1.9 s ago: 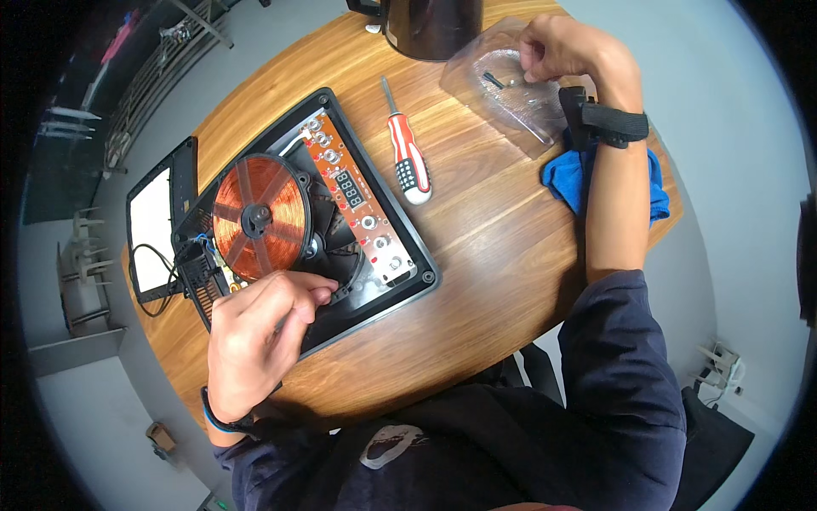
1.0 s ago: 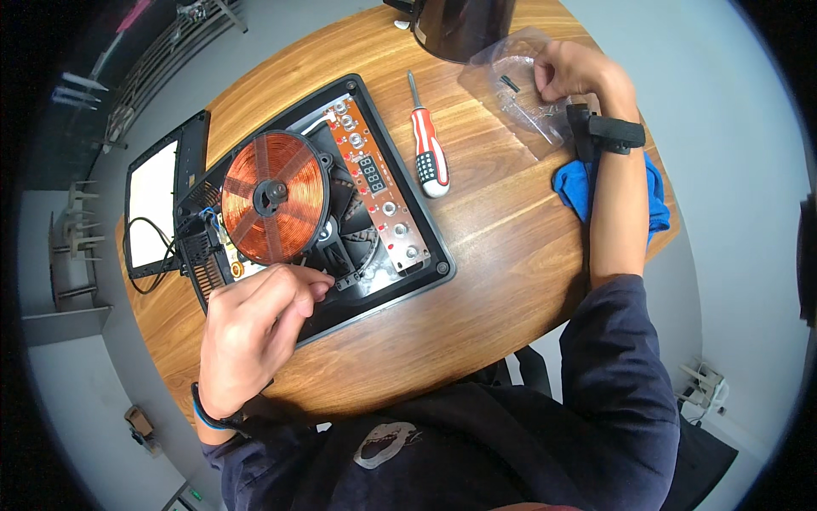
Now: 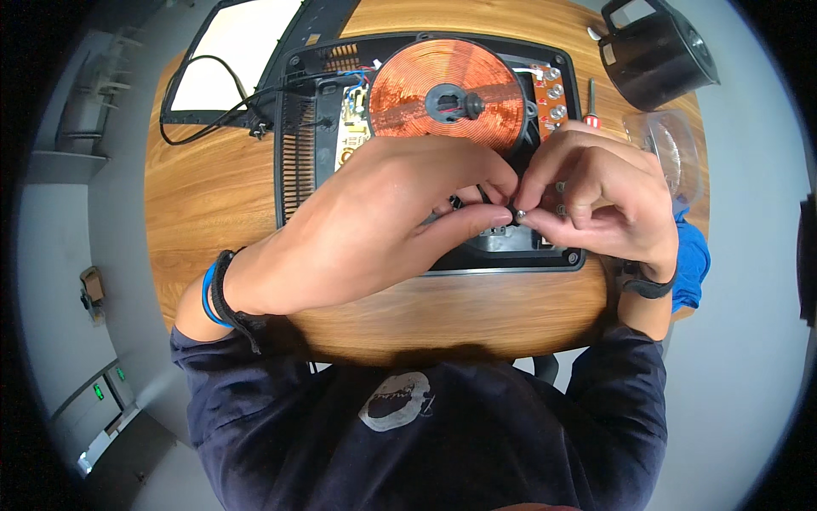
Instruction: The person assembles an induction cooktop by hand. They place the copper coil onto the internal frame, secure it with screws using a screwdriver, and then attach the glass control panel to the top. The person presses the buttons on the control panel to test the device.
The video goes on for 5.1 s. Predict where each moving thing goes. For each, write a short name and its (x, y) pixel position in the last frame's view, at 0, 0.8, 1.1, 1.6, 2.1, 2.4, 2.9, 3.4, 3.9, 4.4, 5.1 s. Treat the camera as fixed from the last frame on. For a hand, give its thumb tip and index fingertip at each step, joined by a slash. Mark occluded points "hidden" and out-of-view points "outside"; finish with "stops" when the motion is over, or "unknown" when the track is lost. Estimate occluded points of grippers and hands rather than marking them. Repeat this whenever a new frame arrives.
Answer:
red and white flag-pattern screwdriver: (591, 120) (591, 120) (593, 116) (638, 89) (515, 188) (510, 189) (506, 186) (503, 187) (499, 191) (509, 170) (495, 146)
small silver screw: (520, 215) (411, 168) (393, 152) (375, 142) (386, 169) (391, 171) (391, 168) (389, 169) (386, 179) (422, 161) (448, 145)
left hand: (487, 217)/(505, 186) (392, 175)/(393, 162) (369, 165)/(373, 151) (355, 154)/(361, 143) (363, 181)/(368, 166) (368, 182)/(374, 168) (369, 180)/(372, 166) (371, 181)/(374, 168) (373, 186)/(375, 169) (328, 206)/(354, 157) (338, 268)/(364, 218)
right hand: (520, 217)/(580, 213) (608, 135)/(621, 135) (585, 137)/(590, 114) (637, 109)/(636, 70) (529, 201)/(498, 158) (527, 200)/(495, 161) (525, 198)/(494, 160) (526, 200)/(493, 163) (514, 208)/(487, 167) (530, 195)/(512, 148) (550, 172)/(534, 131)

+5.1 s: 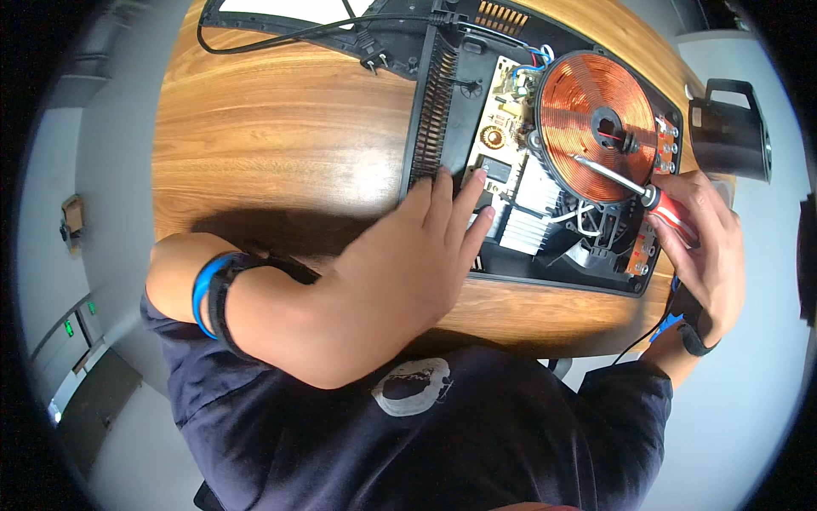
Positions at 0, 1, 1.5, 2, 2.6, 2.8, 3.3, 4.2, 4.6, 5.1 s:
red and white flag-pattern screwdriver: (661, 203) (607, 180) (641, 192) (658, 209) (668, 223) (668, 222) (648, 213) (630, 166) (627, 162) (648, 163)
small silver screw: (572, 156) (502, 163) hidden hidden hidden hidden hidden (525, 135) (525, 133) (539, 123)
left hand: (430, 257)/(470, 205) (476, 265)/(483, 221) (468, 200)/(508, 164) (463, 193)/(506, 136) (467, 194)/(505, 141) (462, 195)/(502, 141) (461, 207)/(503, 156) (461, 199)/(500, 164) (443, 188)/(474, 170) (450, 199)/(483, 158)
right hand: (657, 220)/(660, 183) (629, 200)/(609, 157) (656, 214)/(647, 170) (673, 229)/(668, 190) (683, 251)/(683, 209) (684, 252)/(682, 205) (666, 239)/(661, 193) (649, 195)/(634, 145) (646, 189)/(629, 141) (659, 189)/(652, 145)

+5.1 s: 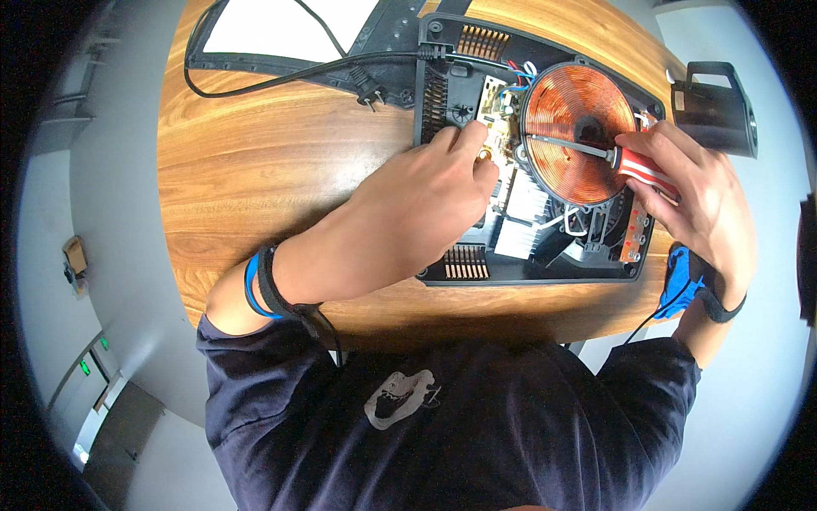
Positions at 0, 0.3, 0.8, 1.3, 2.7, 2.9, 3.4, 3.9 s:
red and white flag-pattern screwdriver: (628, 162) (632, 163) (647, 121) (610, 79) (559, 64) (553, 66) (547, 51) (542, 47)
small silver screw: (523, 135) (531, 134) (548, 82) (523, 65) hidden hidden hidden hidden
left hand: (450, 217)/(475, 176) (455, 223)/(481, 172) (451, 221)/(474, 170) (447, 218)/(472, 170) (451, 211)/(474, 169) (451, 208)/(473, 169) (450, 200)/(474, 167) (450, 192)/(478, 163)
right hand: (640, 185)/(631, 145) (645, 185)/(634, 143) (658, 143)/(648, 101) (634, 95)/(612, 58) (600, 74)/(566, 41) (588, 79)/(560, 44) (578, 63)/(551, 12) (591, 60)/(569, 16)

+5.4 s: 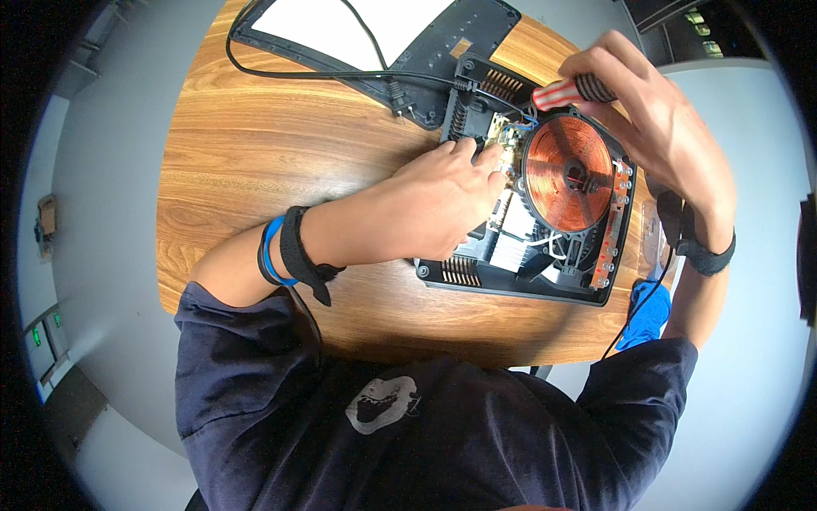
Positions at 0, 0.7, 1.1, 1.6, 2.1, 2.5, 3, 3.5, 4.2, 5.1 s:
red and white flag-pattern screwdriver: (549, 97) (552, 102) (555, 107) (558, 104) (601, 69) (589, 98) (581, 107) stops
round copper induction coil: (571, 174) (571, 174) (571, 174) (571, 174) (571, 174) (571, 174) (571, 174) (572, 176) (571, 178) (580, 188)
left hand: (453, 227)/(483, 182) (451, 223)/(479, 182) (451, 225)/(479, 181) (450, 226)/(479, 180) (441, 228)/(470, 183) (444, 232)/(476, 185) (442, 230)/(476, 180) (517, 178)/(563, 135) (487, 200)/(580, 139) (499, 204)/(576, 148)
right hand: (587, 105)/(575, 67) (577, 121)/(583, 73) (589, 128)/(585, 85) (596, 117)/(596, 85) (627, 85)/(636, 67) (609, 116)/(609, 94) (597, 125)/(599, 103) (578, 203)/(592, 145) (597, 206)/(597, 168) (594, 208)/(593, 181)

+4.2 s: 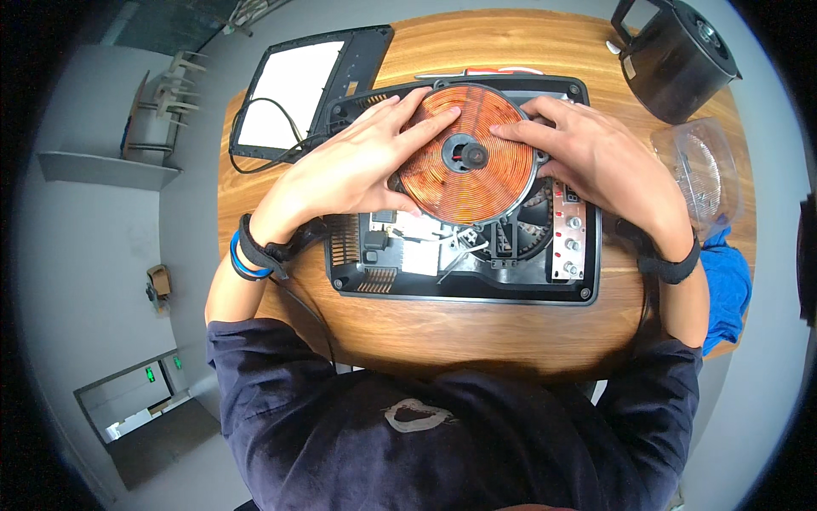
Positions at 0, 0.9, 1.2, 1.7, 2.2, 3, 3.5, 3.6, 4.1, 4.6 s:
round copper induction coil: (463, 153) (467, 160) (465, 160) (463, 161) (460, 159) (459, 163) (467, 160) (470, 161) (457, 164) (430, 193)
small black round sensor cap: (475, 156) (475, 162) (468, 165) (466, 162) (462, 160) (460, 162) (472, 160) (476, 160) (459, 163) (433, 188)
left hand: (409, 211)/(461, 107) (423, 211)/(452, 120) (426, 213)/(459, 119) (428, 214)/(454, 124) (426, 218)/(451, 124) (430, 212)/(443, 126) (421, 210)/(448, 126) (419, 208)/(449, 128) (399, 214)/(429, 130) (398, 224)/(387, 119)
right hand: (554, 169)/(501, 125) (511, 174)/(488, 143) (492, 167)/(478, 147) (489, 164)/(477, 148) (484, 168)/(467, 145) (480, 167)/(469, 148) (556, 201)/(506, 119) (563, 205)/(512, 117) (558, 197)/(504, 113) (535, 230)/(477, 142)

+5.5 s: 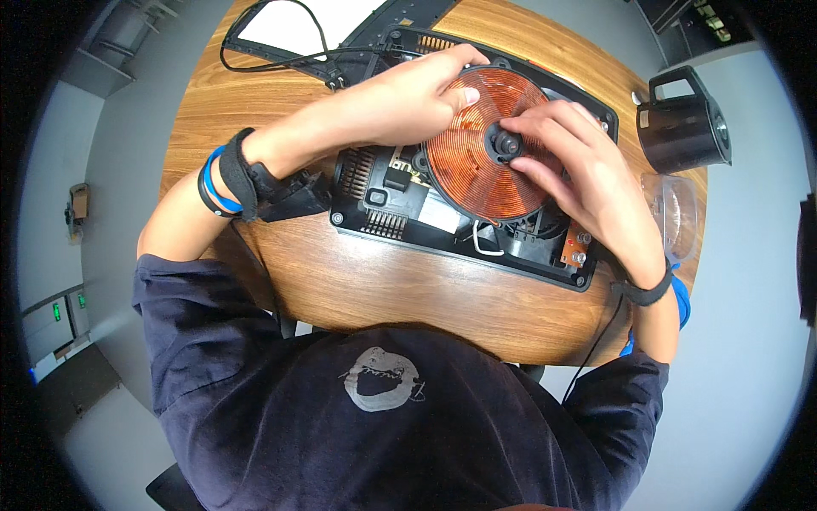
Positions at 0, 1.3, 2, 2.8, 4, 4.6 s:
round copper induction coil: (498, 143) (476, 133) (451, 126) (461, 131) stops
small black round sensor cap: (508, 144) (483, 130) (457, 119) (467, 127) (467, 132) (473, 134)
left hand: (471, 94)/(483, 68) (453, 60)/(468, 53) (447, 91)/(448, 54) (393, 166)/(469, 91) (385, 152)/(440, 83) (382, 217)/(410, 142)
right hand: (524, 162)/(513, 122) (511, 205)/(484, 131) (514, 165)/(460, 113) (520, 172)/(471, 123) (503, 192)/(471, 131) (503, 203)/(475, 134)

